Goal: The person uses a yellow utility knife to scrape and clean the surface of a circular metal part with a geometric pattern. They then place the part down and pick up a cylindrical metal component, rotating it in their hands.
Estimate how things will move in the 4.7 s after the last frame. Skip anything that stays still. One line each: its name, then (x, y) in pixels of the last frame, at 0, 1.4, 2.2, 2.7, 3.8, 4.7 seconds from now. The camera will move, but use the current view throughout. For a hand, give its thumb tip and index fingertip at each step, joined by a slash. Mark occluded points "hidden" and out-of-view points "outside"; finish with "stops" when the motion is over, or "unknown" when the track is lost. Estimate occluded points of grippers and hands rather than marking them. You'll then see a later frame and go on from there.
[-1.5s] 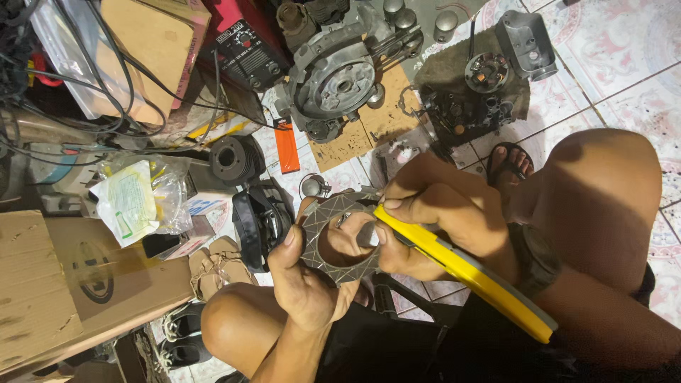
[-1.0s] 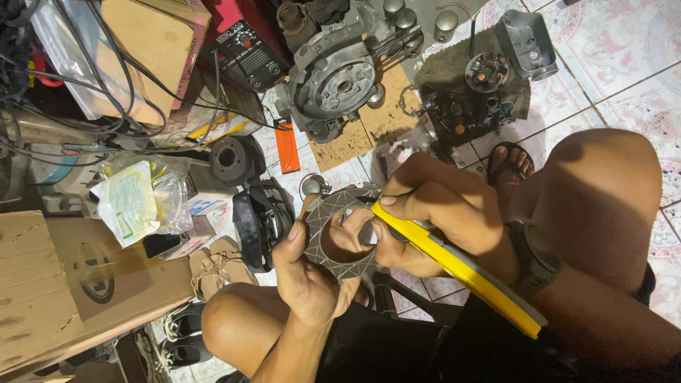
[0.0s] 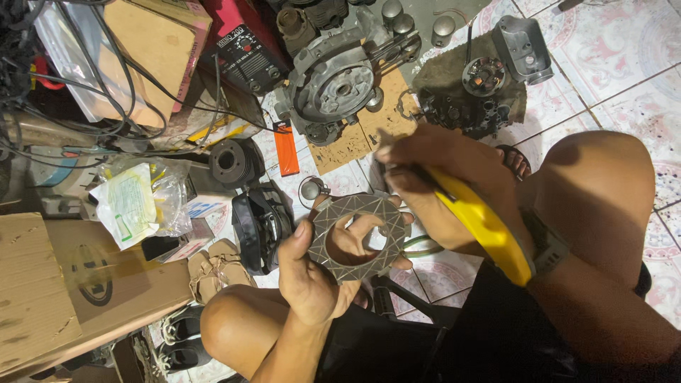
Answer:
yellow utility knife: (473, 216) (450, 243) (437, 247) (443, 246) stops
metal ring plate with geometric pattern: (355, 236) (338, 230) (337, 231) (340, 229) (342, 230) (345, 231)
left hand: (309, 228)/(365, 205) (290, 227)/(339, 212) (292, 228)/(336, 204) (293, 227)/(324, 204) (294, 228)/(331, 208) (297, 227)/(330, 201)
right hand: (394, 188)/(389, 163) (366, 223)/(368, 198) (377, 203)/(361, 198) (368, 229)/(367, 202) (368, 217)/(371, 200) (376, 219)/(373, 200)

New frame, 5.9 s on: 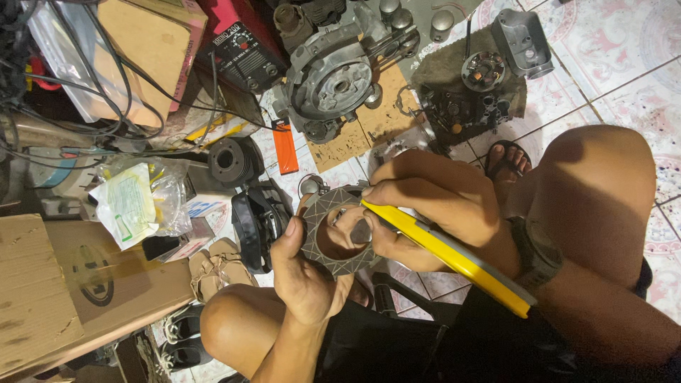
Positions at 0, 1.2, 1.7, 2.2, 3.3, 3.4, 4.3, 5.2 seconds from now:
yellow utility knife: (442, 251) (442, 254) (433, 257) (424, 259) (435, 261) (442, 248) (442, 204) (445, 208)
metal ring plate with geometric pattern: (342, 231) (341, 234) (343, 237) (343, 237) (343, 237) (342, 237) (358, 234) (352, 229)
left hand: (296, 229)/(326, 197) (298, 230)/(323, 207) (300, 231)/(323, 197) (300, 232)/(325, 198) (299, 235)/(326, 209) (297, 240)/(320, 208) (311, 224)/(359, 199) (299, 217)/(370, 200)
right hand: (375, 219)/(366, 202) (367, 233)/(372, 203) (370, 221)/(376, 207) (376, 208)/(372, 208) (384, 207)/(379, 213) (391, 212)/(384, 227) (361, 200)/(380, 151) (367, 203)/(380, 160)

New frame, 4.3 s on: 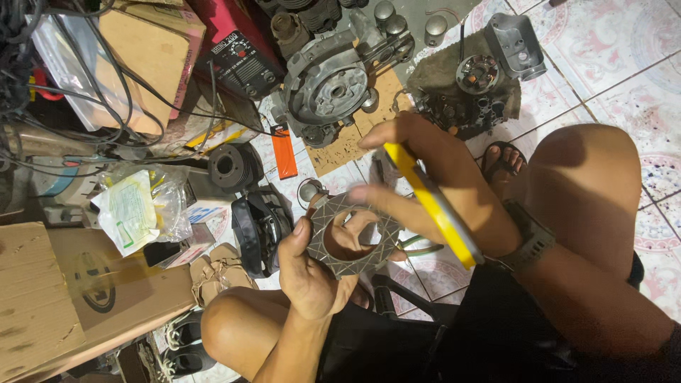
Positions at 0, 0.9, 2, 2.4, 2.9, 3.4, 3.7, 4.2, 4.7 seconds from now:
yellow utility knife: (431, 202) (433, 206) (442, 235) (443, 221) (439, 229) (445, 242) (451, 250) (445, 254) (437, 255)
metal ring plate with geometric pattern: (352, 234) (347, 229) (324, 223) (324, 225) (320, 223) (327, 226) (332, 224) (328, 226) (324, 227)
left hand: (307, 225)/(353, 200) (296, 218)/(364, 201) (259, 229)/(329, 233) (261, 235)/(322, 213) (258, 240)/(315, 179) (293, 234)/(350, 207) (308, 230)/(337, 206) (302, 223)/(341, 215) (302, 224)/(340, 219)
right hand: (353, 200)/(370, 152) (359, 203)/(371, 161) (359, 208)/(375, 193) (371, 218)/(376, 187) (360, 212)/(369, 192) (364, 211)/(370, 191) (378, 217)/(374, 194) (374, 208)/(377, 220) (380, 207)/(374, 201)

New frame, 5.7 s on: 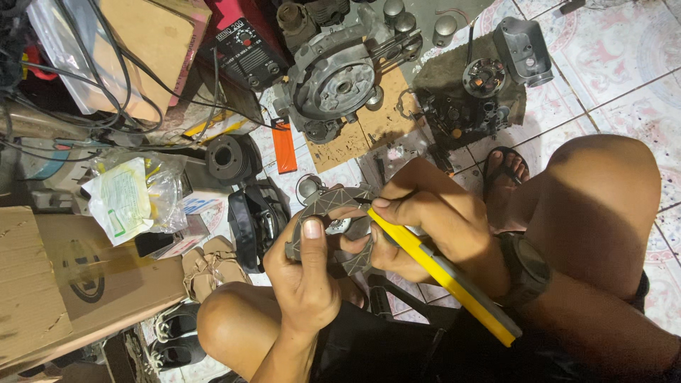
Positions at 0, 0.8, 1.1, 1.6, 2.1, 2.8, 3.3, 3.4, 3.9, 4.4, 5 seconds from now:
yellow utility knife: (438, 270) (441, 273) (443, 274) (448, 281) (450, 282) (454, 273) (454, 274) (454, 274) (447, 279) (449, 286) (454, 290)
right hand: (389, 214)/(385, 218) (372, 234)/(386, 218) (373, 235)/(390, 220) (376, 231)/(391, 226) (376, 235)/(394, 226) (376, 240)/(386, 214) (387, 235)/(384, 209) (375, 238)/(382, 209) (391, 218)/(397, 232) (377, 237)/(393, 225) (382, 233)/(396, 227)

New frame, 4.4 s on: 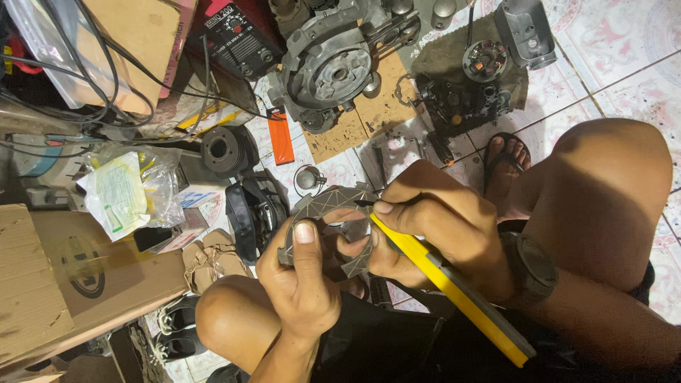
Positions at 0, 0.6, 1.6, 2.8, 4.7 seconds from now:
yellow utility knife: (447, 282) (452, 286) (460, 287) (455, 274) (462, 281)
left hand: (304, 230)/(347, 221) (304, 227)/(348, 223) (305, 229)/(341, 254) (302, 231)/(345, 245) (306, 233)/(349, 236)
right hand: (372, 232)/(387, 219) (376, 227)/(390, 222) (378, 236)/(386, 225) (375, 244)/(379, 209) (379, 244)/(385, 213)

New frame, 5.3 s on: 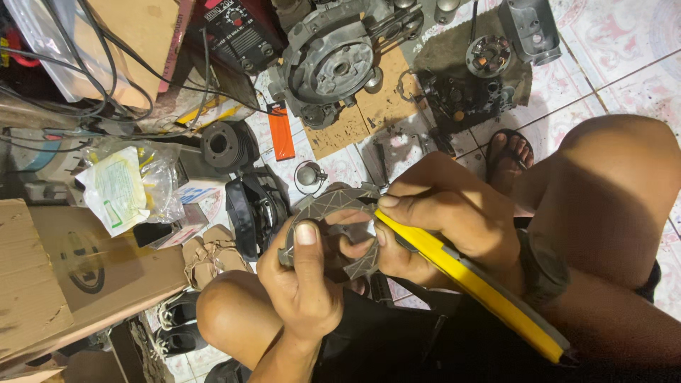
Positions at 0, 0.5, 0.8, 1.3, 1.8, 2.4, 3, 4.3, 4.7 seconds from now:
right hand: (377, 213)/(392, 211) (383, 227)/(395, 218) (378, 216)/(395, 251) (389, 225)/(401, 259) (380, 227)/(389, 218) (372, 229)/(379, 204) (385, 220)/(388, 214) (385, 214)/(389, 240) (392, 221)/(388, 227)

